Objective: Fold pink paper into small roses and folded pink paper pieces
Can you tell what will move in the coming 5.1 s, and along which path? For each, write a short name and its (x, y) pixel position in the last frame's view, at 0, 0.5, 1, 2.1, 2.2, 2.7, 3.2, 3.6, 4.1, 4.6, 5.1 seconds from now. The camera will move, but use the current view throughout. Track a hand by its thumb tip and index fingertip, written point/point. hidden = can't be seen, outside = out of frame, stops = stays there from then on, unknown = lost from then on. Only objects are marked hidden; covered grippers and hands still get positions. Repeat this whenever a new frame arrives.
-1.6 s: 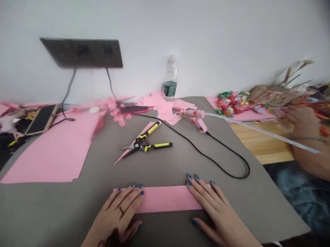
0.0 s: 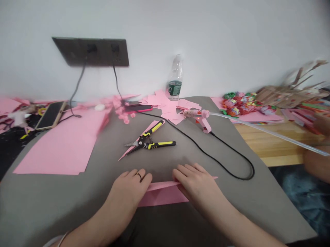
pink paper sheet with lengthwise creases: (163, 192) (163, 192) (162, 194) (162, 194) (160, 194) (162, 181) (162, 176) (159, 176) (165, 180) (163, 182) (160, 183)
left hand: (136, 184)/(144, 186) (140, 190)/(149, 186) (143, 204)/(148, 190) (122, 212)/(127, 191) (115, 211)/(122, 191) (108, 185)/(118, 187) (123, 194)/(132, 175) (145, 184)/(149, 169) (149, 178)/(155, 172) (151, 175)/(154, 179) (154, 171)/(157, 176)
right hand: (180, 173)/(178, 183) (178, 179)/(175, 185) (174, 207)/(168, 184) (195, 200)/(194, 177) (202, 201)/(200, 178) (218, 180)/(215, 184) (201, 185)/(188, 172) (174, 187)/(156, 172) (183, 176)/(184, 180) (179, 175)/(180, 181) (178, 175)/(180, 179)

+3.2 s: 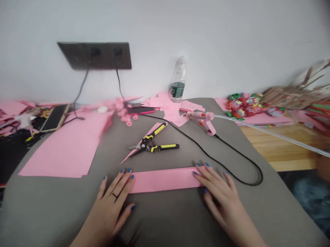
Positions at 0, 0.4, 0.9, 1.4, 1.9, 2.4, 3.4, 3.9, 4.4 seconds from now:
pink paper sheet with lengthwise creases: (165, 180) (163, 180) (168, 185) (167, 186) (163, 188) (162, 187) (162, 184) stops
left hand: (125, 198)/(135, 178) (148, 188)/(152, 172) (152, 182)/(158, 176) (154, 179)/(158, 183) (157, 174)/(160, 180) (166, 175)/(167, 178) (164, 169)/(166, 172) (167, 176)/(172, 174) (164, 174)/(172, 175)
right hand: (206, 191)/(192, 176) (178, 192)/(159, 175) (187, 180)/(188, 185) (184, 180)/(185, 186) (183, 180)/(184, 184) (192, 176)/(195, 185) (194, 166)/(205, 176) (176, 197)/(168, 195) (203, 192)/(198, 189)

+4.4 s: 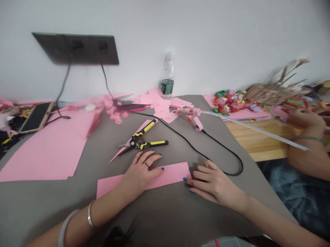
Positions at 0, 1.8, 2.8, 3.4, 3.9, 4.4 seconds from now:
pink paper sheet with lengthwise creases: (151, 181) (161, 200) (164, 179) stops
yellow and black snips: (140, 141) (140, 141) (140, 136) (147, 144) (138, 131) (132, 129)
thin pink paper strip: (130, 141) (130, 141) (127, 144) (121, 128) (129, 124) (128, 128)
left hand: (154, 170)/(162, 171) (114, 201)/(114, 216) (109, 161)/(110, 155) (95, 143)/(98, 143) (101, 136)/(106, 137) (108, 136)/(112, 137)

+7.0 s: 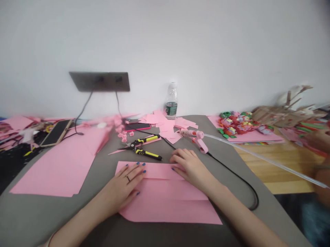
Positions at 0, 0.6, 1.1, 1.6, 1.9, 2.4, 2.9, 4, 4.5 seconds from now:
pink paper sheet with lengthwise creases: (164, 192) (155, 185) (155, 178) (157, 177) stops
left hand: (135, 184)/(146, 175) (137, 173)/(145, 173) (139, 204)/(147, 176) (139, 184)/(148, 177) (146, 198)/(150, 178) (143, 195)/(148, 176) (144, 193)/(147, 174) (143, 177)/(146, 178) (145, 179)/(150, 173)
right hand: (175, 166)/(172, 166) (172, 182)/(166, 176) (165, 216)/(162, 192) (171, 176)/(166, 178) (173, 184)/(165, 177) (170, 193)/(160, 175) (163, 208)/(153, 188) (163, 177)/(164, 180) (165, 175)/(164, 178)

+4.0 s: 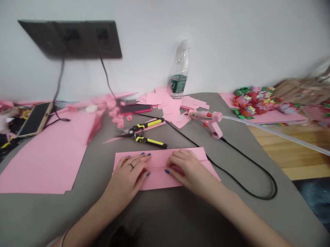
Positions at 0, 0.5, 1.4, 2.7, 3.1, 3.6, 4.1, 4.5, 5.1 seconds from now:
left hand: (145, 169)/(149, 169) (148, 171)/(153, 163) (149, 186)/(153, 166) (157, 201)/(154, 169) (158, 201)/(154, 168) (158, 200)/(155, 167) (159, 201)/(155, 167) (158, 201)/(155, 167) (129, 211)/(130, 185)
right hand: (168, 167)/(170, 171) (170, 165)/(170, 169) (171, 164)/(169, 169) (160, 201)/(151, 191) (162, 202)/(151, 191) (197, 191)/(189, 190) (225, 185)/(221, 189) (159, 166)/(151, 153) (159, 166)/(152, 149)

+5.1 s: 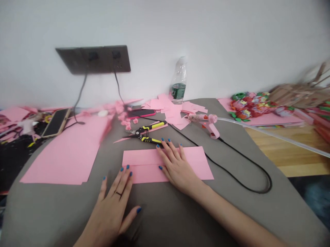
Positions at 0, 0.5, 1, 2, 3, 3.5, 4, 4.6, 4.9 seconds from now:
pink paper sheet with lengthwise creases: (163, 165) (164, 165) (164, 165) (168, 165) (162, 176) (163, 178) stops
left hand: (136, 200)/(138, 176) (144, 200)/(156, 180) (114, 208)/(123, 187) (156, 174)/(162, 157) (143, 172)/(152, 168) (152, 197)/(154, 172) (128, 192)/(135, 174) (125, 190)/(136, 173) (121, 186)/(133, 176)
right hand: (162, 163)/(156, 147) (162, 163)/(157, 147) (162, 163)/(156, 147) (194, 159)/(196, 140) (176, 181)/(166, 168) (159, 202)/(153, 177) (195, 208)/(182, 186) (217, 202)/(207, 196) (222, 197)/(215, 196)

